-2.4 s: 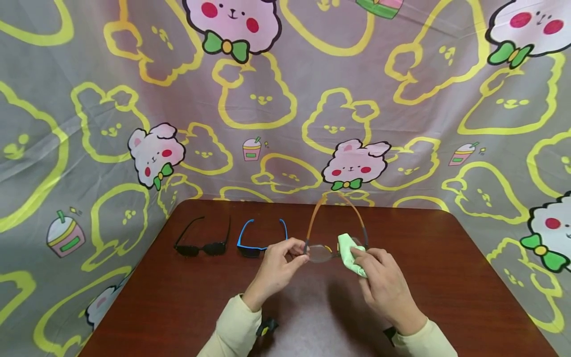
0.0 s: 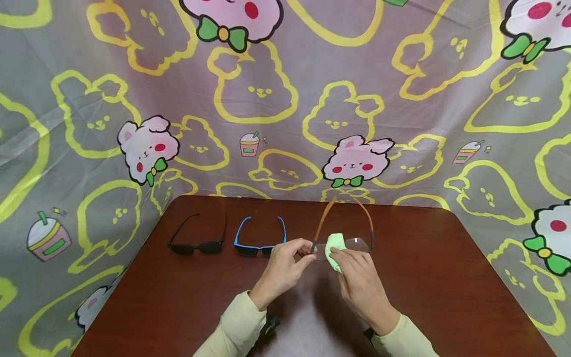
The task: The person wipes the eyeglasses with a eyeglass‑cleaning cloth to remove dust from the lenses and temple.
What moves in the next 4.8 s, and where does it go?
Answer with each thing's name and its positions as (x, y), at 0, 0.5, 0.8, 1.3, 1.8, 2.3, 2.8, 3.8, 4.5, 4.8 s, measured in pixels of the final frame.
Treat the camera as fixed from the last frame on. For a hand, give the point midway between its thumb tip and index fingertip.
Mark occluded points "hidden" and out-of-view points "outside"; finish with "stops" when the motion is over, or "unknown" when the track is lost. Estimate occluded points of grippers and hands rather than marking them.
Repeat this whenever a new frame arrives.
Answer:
clear eyeglasses with orange temples: (343, 243) (345, 241) (340, 237) (343, 240) (343, 247) (323, 242) (327, 258) (333, 271) stops
light green cleaning cloth: (335, 250) (327, 254) (324, 255) (328, 256) (326, 264) (372, 267) (375, 255) (355, 272) (357, 267) (361, 262)
left hand: (316, 256) (318, 254) (317, 254) (318, 255) (316, 257) (296, 249) (299, 259) (305, 271) stops
right hand: (335, 262) (325, 268) (328, 263) (335, 266) (335, 279) (374, 261) (384, 253) (360, 270) (364, 269) (368, 265)

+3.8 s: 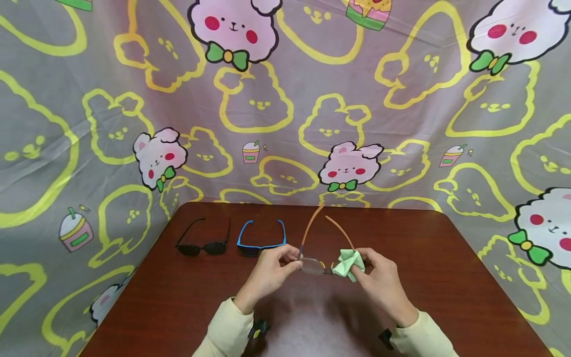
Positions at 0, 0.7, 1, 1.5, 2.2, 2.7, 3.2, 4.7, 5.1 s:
clear eyeglasses with orange temples: (327, 262) (329, 261) (329, 262) (325, 265) (316, 275) (308, 267) (319, 275) (316, 287) (315, 287)
light green cleaning cloth: (348, 263) (350, 260) (353, 255) (364, 249) (379, 240) (371, 238) (325, 252) (331, 256) (335, 255)
left hand: (301, 262) (302, 260) (302, 262) (298, 262) (292, 266) (289, 258) (309, 262) (300, 271) (300, 270)
right hand: (352, 261) (357, 261) (360, 258) (368, 250) (384, 241) (378, 233) (330, 255) (336, 255) (339, 254)

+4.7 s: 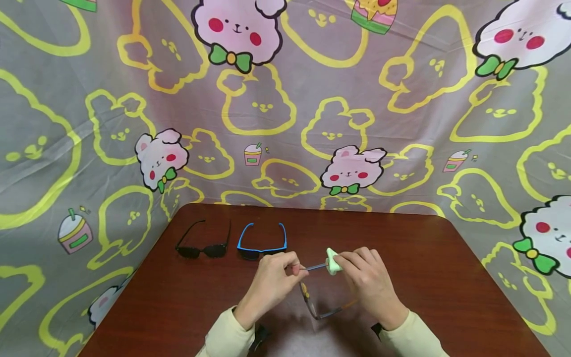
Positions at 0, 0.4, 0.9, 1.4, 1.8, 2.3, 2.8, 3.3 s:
clear eyeglasses with orange temples: (317, 294) (316, 293) (315, 293) (314, 297) (314, 301) (311, 302) (303, 298) hidden
light green cleaning cloth: (333, 262) (337, 260) (340, 259) (343, 259) (349, 260) (350, 261) (375, 251) hidden
left hand: (301, 276) (300, 275) (303, 271) (300, 273) (298, 275) (295, 277) (279, 274) unknown
right hand: (337, 261) (341, 260) (344, 257) (348, 257) (353, 258) (355, 261) (381, 252) unknown

